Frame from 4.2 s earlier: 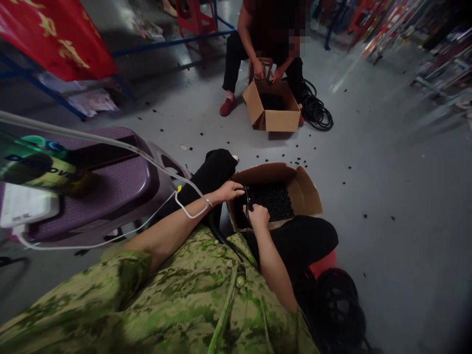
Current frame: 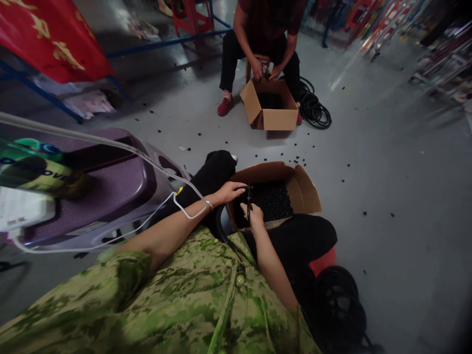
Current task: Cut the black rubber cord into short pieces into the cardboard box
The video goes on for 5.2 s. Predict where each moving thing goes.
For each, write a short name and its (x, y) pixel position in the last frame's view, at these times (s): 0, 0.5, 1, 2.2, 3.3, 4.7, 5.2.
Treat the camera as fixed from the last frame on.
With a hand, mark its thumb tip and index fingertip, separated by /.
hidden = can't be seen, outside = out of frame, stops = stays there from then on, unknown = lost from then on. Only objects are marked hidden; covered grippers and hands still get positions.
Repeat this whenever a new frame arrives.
left hand: (245, 190)/(249, 188) (245, 190)/(249, 188) (245, 195)/(250, 194) (245, 192)/(242, 197) (246, 191)/(240, 197) (249, 196)/(248, 198) (250, 194)/(244, 198)

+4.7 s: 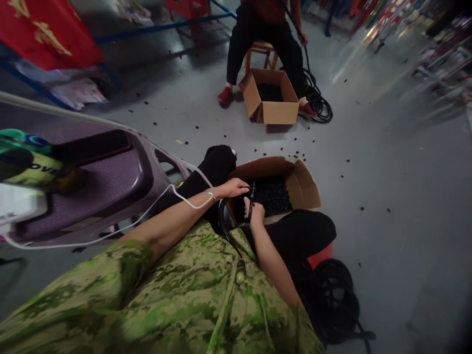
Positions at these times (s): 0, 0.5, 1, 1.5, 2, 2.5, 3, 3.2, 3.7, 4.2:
left hand: (249, 191)/(247, 194) (249, 189)/(243, 193) (245, 182)/(246, 184) (247, 186)/(246, 190) (245, 186)/(244, 189) (246, 186)/(245, 190) (246, 187)/(245, 190) (246, 187)/(245, 191) (248, 189)/(243, 192) (250, 190)/(243, 192)

